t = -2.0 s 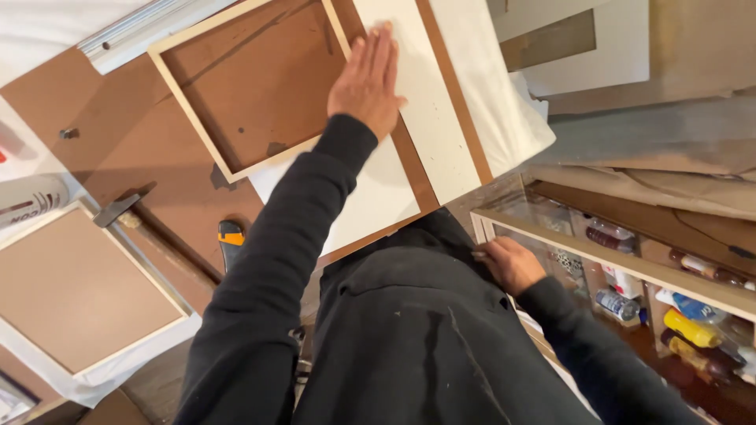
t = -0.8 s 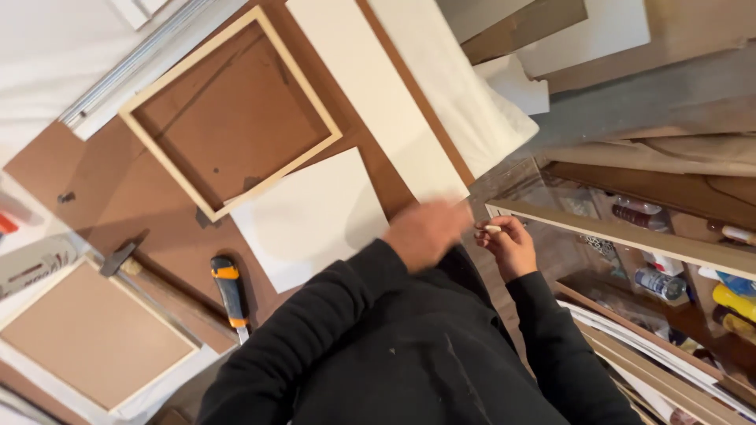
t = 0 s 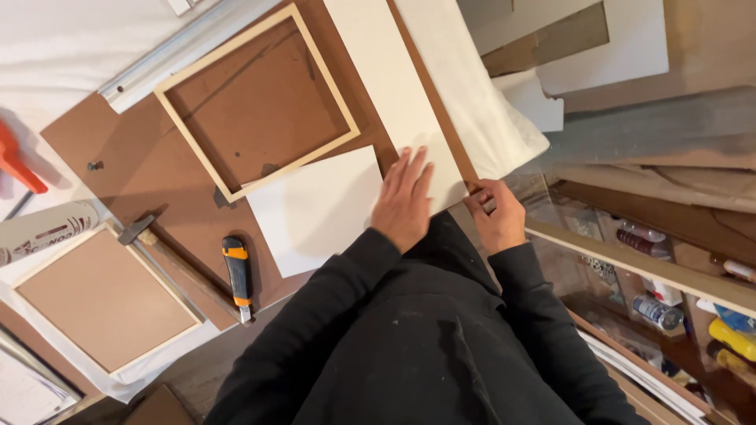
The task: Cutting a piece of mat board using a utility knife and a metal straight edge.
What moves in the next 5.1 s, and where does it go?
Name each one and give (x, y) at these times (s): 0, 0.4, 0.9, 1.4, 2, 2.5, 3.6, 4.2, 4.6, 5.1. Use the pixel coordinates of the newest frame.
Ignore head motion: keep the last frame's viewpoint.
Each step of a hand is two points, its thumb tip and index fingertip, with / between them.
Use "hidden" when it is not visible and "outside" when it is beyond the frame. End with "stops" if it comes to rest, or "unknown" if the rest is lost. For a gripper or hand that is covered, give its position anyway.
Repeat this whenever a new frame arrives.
metal straight edge: (189, 45) (189, 45) (189, 45) (189, 45) (189, 45) (189, 45) outside (502, 293) (425, 234) (332, 217)
left hand: (435, 204)/(431, 167) (420, 201)/(418, 168) (428, 204)/(421, 168) (428, 205)/(421, 167) (380, 212)/(381, 190) (168, 163)/(159, 153) (76, 74)/(63, 67) (385, 239)/(390, 232) (343, 195)/(351, 189) (417, 249)/(413, 248)
right hand: (467, 198)/(478, 187) (476, 199)/(474, 171) (477, 198)/(470, 174) (477, 197)/(469, 175) (414, 187)/(386, 179) (396, 211)/(391, 204) (403, 227)/(409, 205) (401, 244)/(410, 236) (460, 263)/(476, 261) (442, 257)/(448, 256)

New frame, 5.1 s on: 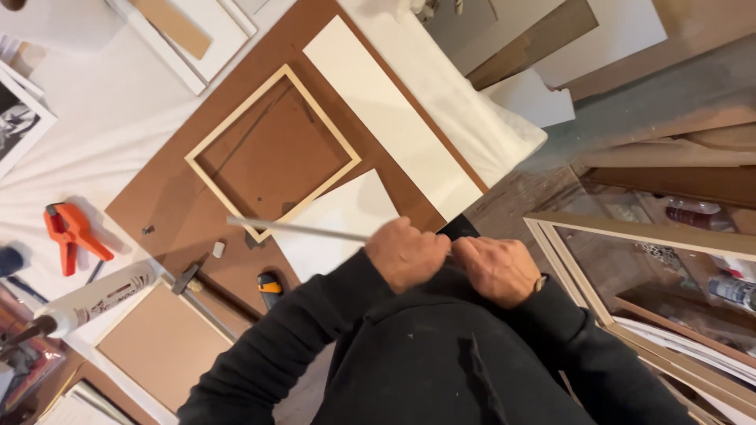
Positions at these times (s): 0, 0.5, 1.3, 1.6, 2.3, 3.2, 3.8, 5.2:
metal straight edge: (352, 237) (461, 167) (370, 212) (379, 211) (302, 241) (379, 191) (396, 140) (419, 87)
left hand: (433, 254)/(429, 253) (165, 164)/(176, 150) (276, 168)/(259, 143) (300, 142)/(296, 122) (206, 164)/(194, 149) (282, 138)/(270, 128) (298, 82)/(291, 62) (326, 20)/(324, 20)
right hand: (460, 258)/(465, 256) (566, 236)/(570, 222) (471, 255)/(471, 255) (428, 222)/(424, 233) (498, 278)/(492, 283) (507, 238)/(498, 234) (509, 207)/(488, 217) (479, 191)/(482, 198)

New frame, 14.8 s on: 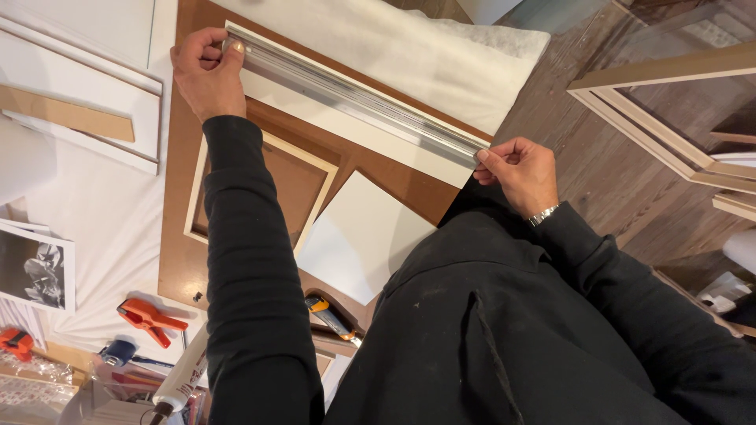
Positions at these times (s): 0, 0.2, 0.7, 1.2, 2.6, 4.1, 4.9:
orange and black utility knife: (333, 320) (333, 320) (333, 320) (333, 320) (333, 320) (496, 186) (520, 60)
left hand: (239, 48)/(226, 34) (238, 48)/(225, 34) (237, 47)/(224, 33) (239, 48)/(226, 34) (304, 285)/(303, 280) (408, 222)/(362, 201) (380, 106)/(298, 74)
right hand: (484, 150)/(488, 156) (484, 150)/(488, 155) (484, 150)/(488, 155) (484, 150)/(488, 156) (493, 199)/(507, 194) (505, 223)/(503, 200) (521, 96)/(515, 61)

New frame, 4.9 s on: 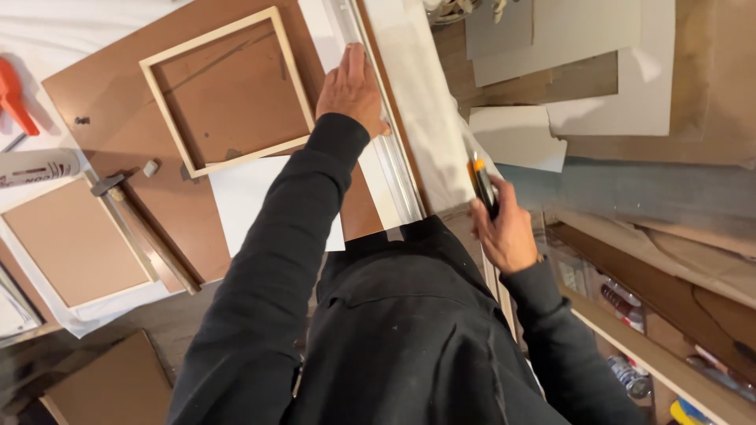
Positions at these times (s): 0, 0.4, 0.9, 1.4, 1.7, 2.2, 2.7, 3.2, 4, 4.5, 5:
metal straight edge: (378, 112) (383, 99) (383, 115) (385, 113) (382, 108) (380, 99) (380, 98) (380, 95) (382, 100) stops
orange and black utility knife: (484, 187) (405, 74) (377, 26) (373, 20) (373, 21) (375, 20) (377, 22) (383, 30) (380, 25) (378, 16) (374, 18)
left hand: (389, 131)/(360, 59) (391, 148)/(362, 54) (392, 150)/(367, 44) (392, 151)/(366, 46) (392, 151)/(365, 45) (392, 151)/(364, 49) stops
right hand: (473, 202)/(485, 182) (400, 100)/(399, 54) (364, 45)/outside (361, 40)/outside (363, 42)/(360, 1) (367, 39)/(361, 3) (369, 39)/(363, 1) (373, 52)/outside (366, 45)/outside (363, 33)/outside (358, 30)/outside

